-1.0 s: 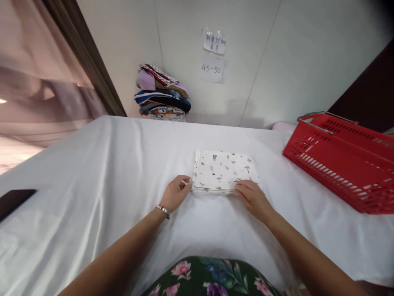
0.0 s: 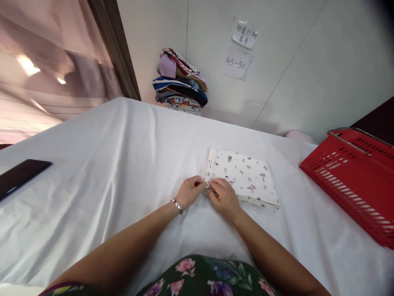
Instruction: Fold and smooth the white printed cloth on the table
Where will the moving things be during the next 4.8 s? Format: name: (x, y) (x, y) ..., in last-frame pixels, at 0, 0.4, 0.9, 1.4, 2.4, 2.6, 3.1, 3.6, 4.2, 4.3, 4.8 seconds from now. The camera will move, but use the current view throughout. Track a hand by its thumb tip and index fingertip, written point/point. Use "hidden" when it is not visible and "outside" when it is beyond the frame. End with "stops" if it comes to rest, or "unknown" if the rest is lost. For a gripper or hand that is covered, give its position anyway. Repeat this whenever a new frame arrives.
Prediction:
left hand: (206, 184)/(203, 190) (206, 183)/(203, 189) (204, 186)/(202, 190) (206, 192)/(201, 194) (206, 192)/(204, 191) (205, 191)/(204, 191) (204, 188)/(203, 190) (205, 189)/(204, 190) (204, 186)/(204, 187) (204, 187)/(204, 187) (203, 190)/(205, 187)
right hand: (210, 189)/(206, 187) (213, 185)/(210, 187) (209, 191)/(208, 190) (214, 187)/(211, 188) (212, 189)/(209, 187) (211, 188)/(209, 187) (216, 186)/(214, 187) (213, 186)/(212, 187) (211, 188)/(207, 185) (209, 189)/(208, 185) (215, 185)/(212, 185)

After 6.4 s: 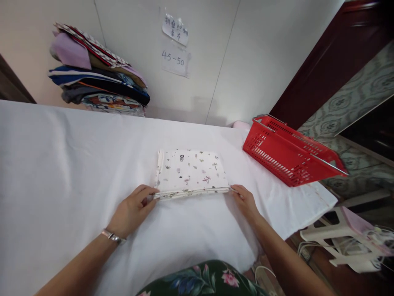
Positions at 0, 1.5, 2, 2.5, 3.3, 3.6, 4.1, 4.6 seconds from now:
left hand: (156, 199)/(159, 195) (154, 199)/(158, 197) (158, 200)/(159, 201) (179, 184)/(182, 177) (163, 163)/(162, 164) (167, 160)/(161, 163) (160, 161)/(158, 164) (175, 174)/(172, 161)
right hand: (233, 192)/(229, 188) (230, 189)/(226, 185) (228, 190)/(225, 186) (223, 184)/(219, 176) (209, 195)/(208, 180) stops

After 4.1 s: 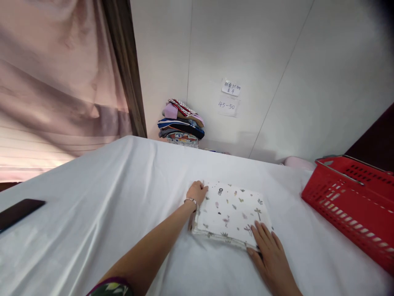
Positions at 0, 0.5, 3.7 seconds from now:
white printed cloth: (230, 213) (233, 213) (216, 214)
left hand: (205, 188)/(203, 191) (216, 206)/(215, 191) (194, 210)/(186, 206)
right hand: (251, 249)/(251, 227) (250, 248)/(250, 227) (244, 205)/(245, 208)

